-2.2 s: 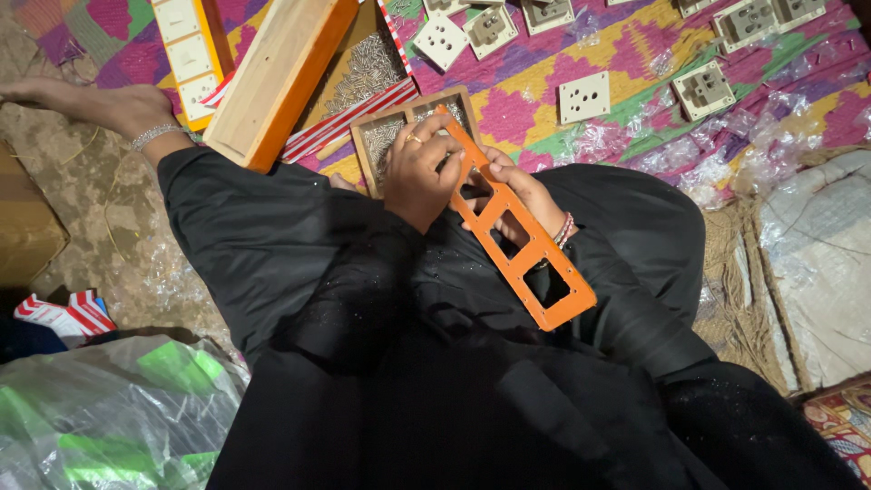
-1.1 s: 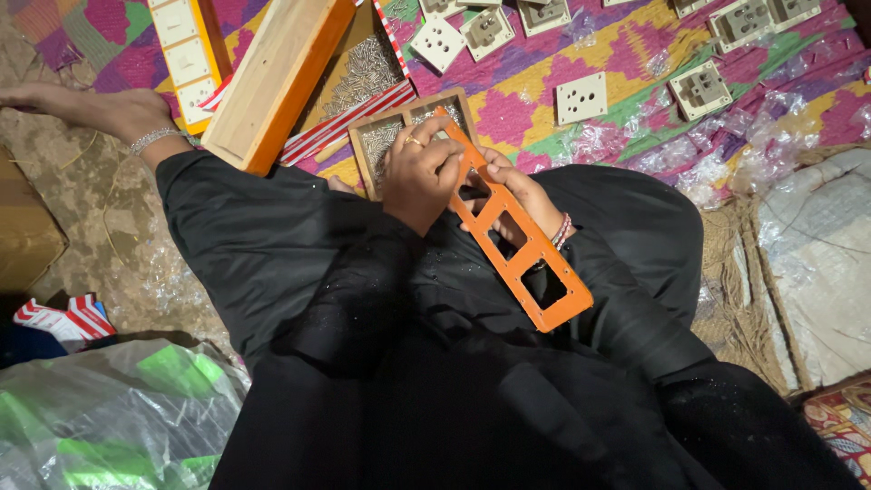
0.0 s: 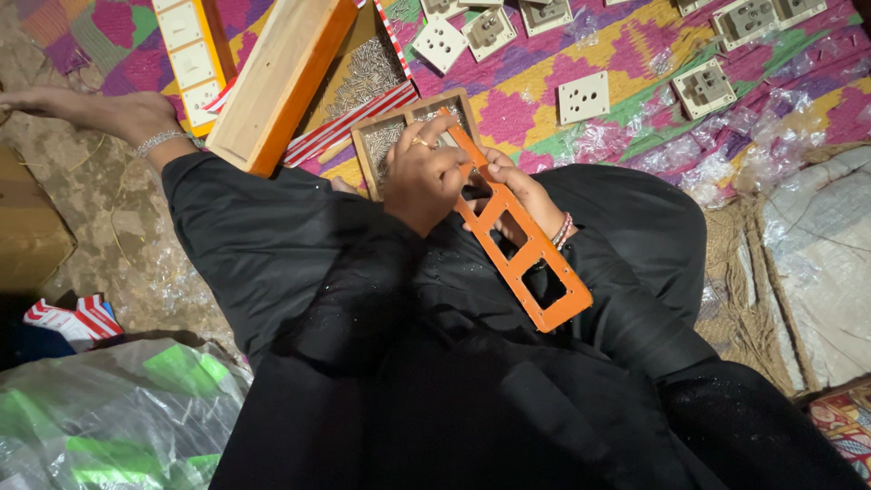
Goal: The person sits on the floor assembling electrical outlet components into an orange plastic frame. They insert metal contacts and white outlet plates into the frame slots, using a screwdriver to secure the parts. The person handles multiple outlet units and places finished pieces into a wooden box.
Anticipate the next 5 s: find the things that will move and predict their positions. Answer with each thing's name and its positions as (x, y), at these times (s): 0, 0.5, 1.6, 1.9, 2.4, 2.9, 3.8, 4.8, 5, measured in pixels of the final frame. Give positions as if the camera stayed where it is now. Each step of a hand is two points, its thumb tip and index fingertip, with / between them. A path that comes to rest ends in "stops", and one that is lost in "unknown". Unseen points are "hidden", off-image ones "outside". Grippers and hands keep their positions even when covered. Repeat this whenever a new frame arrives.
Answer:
orange plastic frame with one fitted socket: (512, 226) (509, 225) (532, 180) (532, 180) (529, 184) (503, 196) (485, 235) stops
left hand: (453, 166)/(462, 160) (449, 156)/(458, 148) (446, 143)/(443, 140) (459, 146)/(454, 151) (454, 148)/(455, 147) (406, 204)/(400, 203) (433, 203)/(431, 204) (428, 222)/(429, 216) (428, 214)/(426, 219)
right hand: (492, 167)/(468, 154) (492, 167)/(468, 151) (558, 127)/(533, 111) (550, 126)/(524, 103) (535, 132)/(509, 117) (507, 151)/(473, 157) (472, 197)/(436, 203) (480, 199)/(440, 199) (476, 203)/(437, 203)

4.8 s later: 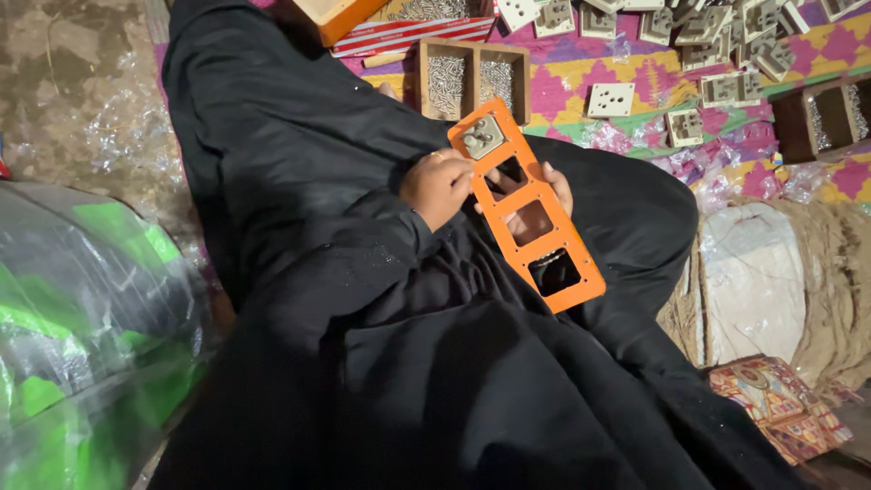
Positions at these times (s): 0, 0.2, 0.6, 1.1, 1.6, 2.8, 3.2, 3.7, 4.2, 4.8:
left hand: (468, 173)/(469, 168) (467, 167)/(461, 170) (468, 169)/(466, 164) (462, 162)/(460, 152) stops

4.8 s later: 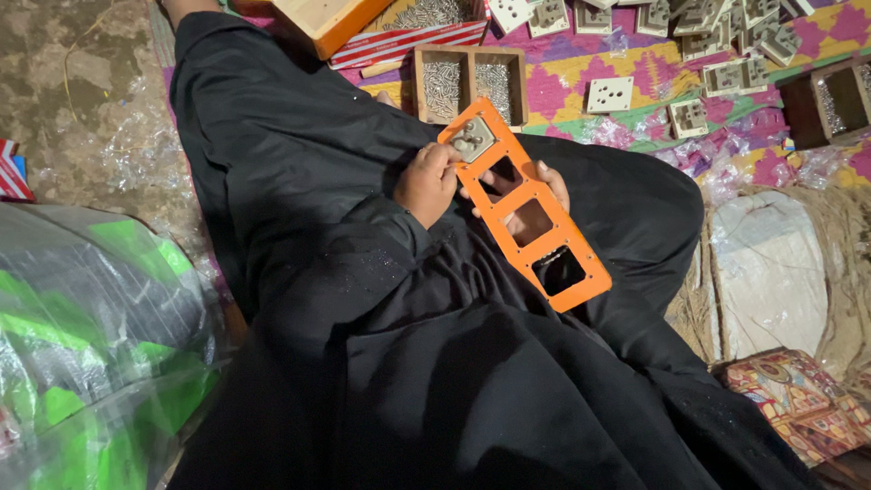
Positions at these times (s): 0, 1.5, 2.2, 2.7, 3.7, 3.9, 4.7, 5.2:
orange plastic frame with one fitted socket: (523, 203) (528, 152) (495, 147) (470, 93) (471, 95) (467, 97) (458, 113) (461, 136)
white square socket plate: (610, 95) (610, 95) (610, 95) (610, 95) (606, 138) (634, 114) (533, 124) (541, 129)
left hand: (454, 166)/(454, 155) (408, 130)/(388, 99) (405, 187)/(412, 106) (405, 158)/(384, 95) (403, 161)/(385, 92) (404, 167)/(384, 100) (397, 175)/(382, 109) (396, 185)/(393, 120)
right hand: (540, 162)/(487, 153) (508, 162)/(513, 83) (467, 187)/(424, 165) (554, 122)/(573, 75) (613, 139)/(627, 142) (649, 113)/(658, 122) (558, 125)/(559, 116) (558, 121)/(552, 113)

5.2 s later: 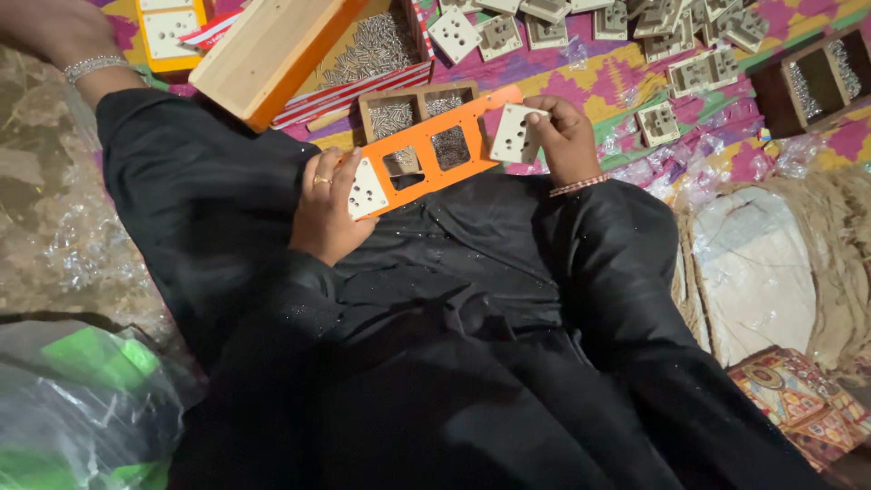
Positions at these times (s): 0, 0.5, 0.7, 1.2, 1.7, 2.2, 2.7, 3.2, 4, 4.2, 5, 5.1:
orange plastic frame with one fitted socket: (433, 154) (437, 164) (437, 163) (435, 160) (439, 155) (438, 151) (425, 133) (426, 138) (415, 115) stops
white square socket plate: (517, 133) (512, 142) (515, 141) (509, 138) (522, 125) (521, 127) (551, 102) (539, 102) (480, 112) (481, 110) (450, 140) (444, 159)
wooden-handled screwdriver: (332, 117) (332, 117) (332, 117) (332, 117) (332, 117) (332, 117) (332, 117) (332, 117) (332, 117) (332, 117) (299, 63) (309, 64)
left hand: (372, 213)/(357, 151) (375, 213)/(368, 153) (376, 212)/(367, 154) (378, 208)/(367, 152) (376, 212)/(363, 149) (380, 211)/(364, 146) (377, 205)/(351, 138) (381, 206)/(358, 134) (320, 107)/(301, 93) (311, 97)/(305, 89) (311, 97)/(311, 93) (313, 99)/(313, 96)
right hand: (534, 116)/(527, 107) (507, 126)/(499, 123) (510, 125)/(503, 118) (507, 128)/(511, 112) (517, 122)/(524, 97) (515, 130)/(520, 118) (537, 110)/(540, 103) (547, 107)/(555, 98) (495, 127)/(503, 118) (495, 121)/(502, 113) (466, 149)/(470, 142) (461, 162)/(464, 155)

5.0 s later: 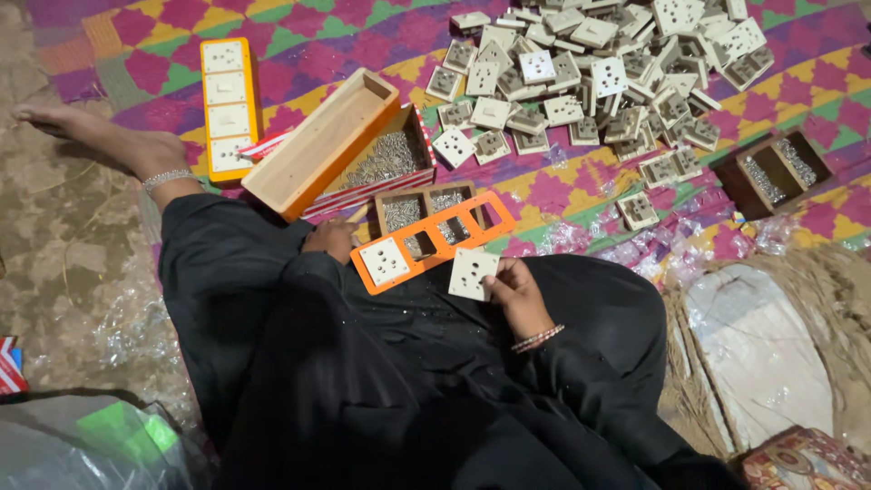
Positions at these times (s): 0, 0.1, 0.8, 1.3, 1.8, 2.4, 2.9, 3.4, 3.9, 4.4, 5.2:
white square socket plate: (474, 274) (468, 289) (455, 294) (384, 362) (334, 435) (328, 469) (348, 411) (349, 417) (356, 408) (357, 403) (353, 417)
wooden-handled screwdriver: (359, 215) (366, 216) (294, 271) (221, 489) outside outside outside outside outside outside outside
left hand: (360, 235)/(359, 232) (361, 237)/(360, 234) (300, 288)/(279, 263) (268, 433)/(268, 401) (305, 452)/(287, 436) (298, 488)/(291, 466) outside outside (340, 477)/(331, 471) (342, 465)/(335, 465) (344, 472)/(322, 464)
right hand: (488, 279)/(491, 274) (483, 291)/(486, 285) (467, 293)/(470, 288) (399, 352)/(397, 345) (355, 420)/(349, 406) (343, 452)/(317, 425) (359, 422)/(352, 379) (361, 429)/(374, 387) (377, 413)/(384, 389) (379, 411)/(385, 386) (360, 445)/(380, 400)

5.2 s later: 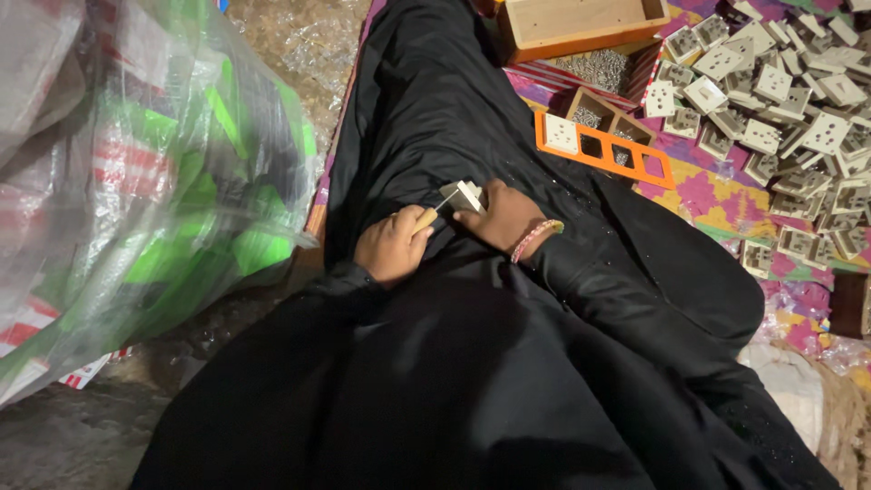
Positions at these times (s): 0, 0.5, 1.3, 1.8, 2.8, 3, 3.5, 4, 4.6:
white square socket plate: (464, 196) (463, 195) (471, 192) (468, 194) (482, 193) (473, 202) stops
wooden-handled screwdriver: (427, 216) (434, 218) (450, 213) (461, 198) (441, 180) (444, 183) (447, 176) (447, 202) (446, 202)
left hand: (430, 229)/(421, 211) (436, 232)/(428, 215) (452, 221)/(443, 219) (464, 206)/(453, 200) (455, 199)/(450, 185) (455, 198)/(451, 188) (456, 191)/(448, 180) (449, 211)/(440, 203) (449, 200)/(444, 212)
right hand: (459, 217)/(489, 201) (458, 212)/(490, 204) (472, 212)/(499, 199) (469, 208)/(495, 202) (486, 191)/(470, 209) (474, 205)/(473, 185) (461, 221)/(476, 207) (466, 211)/(497, 210) (469, 217)/(495, 204)

